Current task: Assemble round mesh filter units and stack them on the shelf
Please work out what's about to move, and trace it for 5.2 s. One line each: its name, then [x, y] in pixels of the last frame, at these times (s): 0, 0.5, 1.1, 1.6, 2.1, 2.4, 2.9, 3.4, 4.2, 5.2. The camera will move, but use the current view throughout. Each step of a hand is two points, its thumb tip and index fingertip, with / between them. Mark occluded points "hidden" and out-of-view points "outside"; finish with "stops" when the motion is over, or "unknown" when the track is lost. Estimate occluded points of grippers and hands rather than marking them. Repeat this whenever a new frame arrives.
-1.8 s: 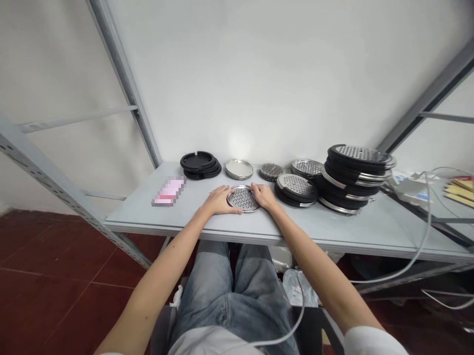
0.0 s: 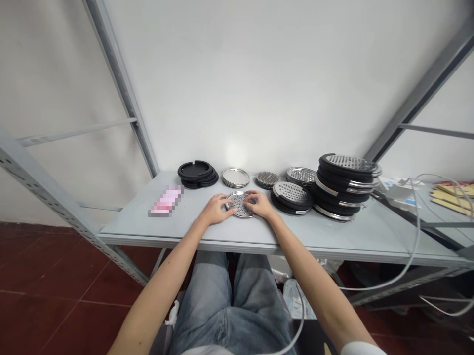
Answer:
round metal tray with mesh insert: [240, 204] [240, 204] [240, 204] [241, 202] [243, 201] [243, 201] [246, 202] [246, 201] [245, 201] [249, 204]
perforated metal lid: [301, 175] [301, 175] [301, 175] [301, 175] [301, 175] [301, 175] [302, 174] [300, 175] [275, 170] [238, 186]
left hand: [236, 210]/[234, 203] [237, 215]/[233, 193] [239, 217]/[234, 194] [236, 213]/[232, 194] [236, 213]/[233, 195] [235, 212]/[233, 195] [235, 211]/[235, 197] [235, 211]/[234, 197] [235, 210]/[235, 199] [233, 206]/[218, 181]
right hand: [246, 203]/[244, 202] [246, 203]/[245, 204] [246, 203]/[245, 204] [249, 198]/[247, 196] [253, 192]/[251, 189] [279, 176]/[283, 173] [279, 176]/[287, 178] [284, 177]/[288, 177] [287, 168]/[281, 165] [252, 179]/[251, 174]

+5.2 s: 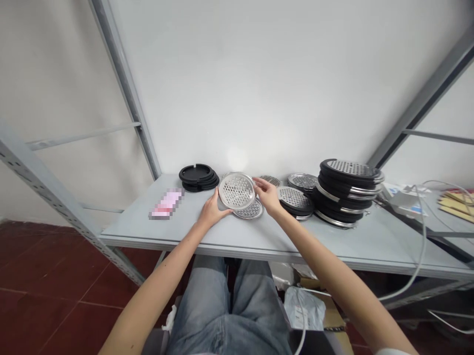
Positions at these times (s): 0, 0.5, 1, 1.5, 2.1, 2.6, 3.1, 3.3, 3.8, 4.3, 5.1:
perforated metal lid: [237, 191] [244, 203] [244, 206] [244, 206] [243, 207] [242, 208] [243, 207] [242, 204] stops
left hand: [232, 210]/[218, 185] [237, 219]/[231, 193] [237, 216]/[228, 198] [236, 215]/[231, 201] [237, 220]/[233, 199] [237, 220]/[232, 200] [237, 220]/[236, 203] [234, 209]/[234, 199] [233, 209]/[233, 197] [226, 203]/[229, 196] [230, 208]/[234, 200]
right hand: [251, 184]/[250, 179] [253, 200]/[257, 190] [253, 202]/[257, 198] [255, 204]/[256, 200] [254, 205]/[251, 200] [254, 207]/[249, 203] [251, 205]/[248, 203] [256, 200]/[250, 199] [248, 208]/[248, 202] [251, 202]/[254, 197] [247, 207]/[249, 197]

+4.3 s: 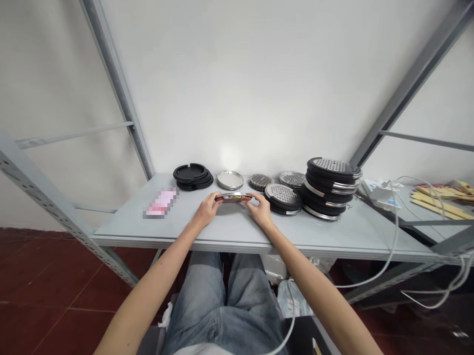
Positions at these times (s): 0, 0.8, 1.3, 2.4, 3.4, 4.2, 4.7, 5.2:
right hand: [244, 199]/[247, 194] [240, 203]/[241, 193] [245, 201]/[245, 198] [240, 204]/[243, 199] [237, 206]/[234, 202] [240, 205]/[240, 204] [244, 200]/[247, 191] [246, 201]/[246, 198]

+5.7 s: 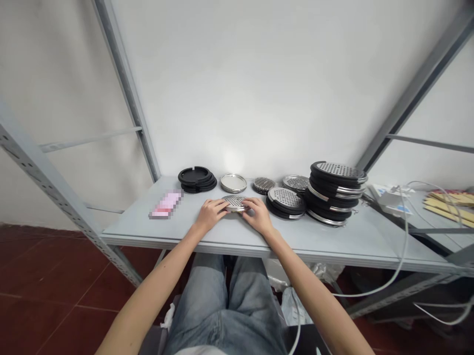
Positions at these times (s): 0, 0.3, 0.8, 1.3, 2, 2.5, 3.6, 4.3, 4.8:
perforated metal lid: [235, 202] [237, 202] [237, 204] [238, 202] [239, 204] [236, 205] [237, 204] [244, 209] [246, 206]
round black plastic holder: [194, 175] [194, 175] [194, 175] [194, 175] [194, 175] [195, 175] [213, 173] [234, 197] [233, 203]
left hand: [228, 211]/[230, 204] [231, 216]/[232, 205] [231, 214]/[232, 205] [231, 206]/[233, 203] [231, 208]/[234, 204] [220, 189]/[221, 183] [213, 182]/[215, 178] [221, 213]/[228, 207] [230, 221]/[234, 211]
right hand: [243, 211]/[240, 204] [247, 212]/[242, 205] [242, 218]/[237, 211] [241, 214]/[236, 212] [238, 219]/[235, 213] [243, 210]/[240, 208] [241, 210]/[239, 204] [249, 208]/[246, 191] [251, 208]/[241, 198]

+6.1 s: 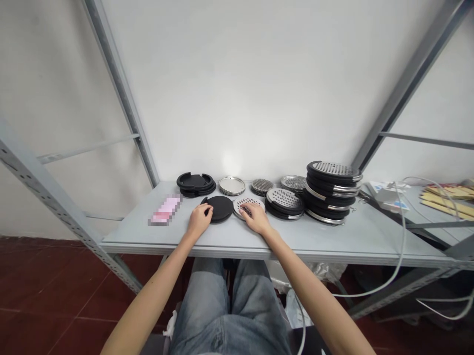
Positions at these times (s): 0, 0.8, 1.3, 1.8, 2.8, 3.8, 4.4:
perforated metal lid: [248, 207] [248, 205] [239, 208] [237, 208] [234, 209] stops
round black plastic holder: [217, 208] [216, 211] [219, 211] [222, 212] [227, 212] stops
left hand: [211, 208]/[215, 208] [205, 206]/[206, 203] [219, 213]/[225, 205] [222, 217]/[226, 209] [221, 220]/[220, 207] [222, 220]/[223, 210] [225, 224]/[219, 204]
right hand: [240, 210]/[239, 208] [240, 211]/[241, 209] [233, 221]/[231, 218] [235, 222]/[232, 217] [248, 207]/[249, 205] stops

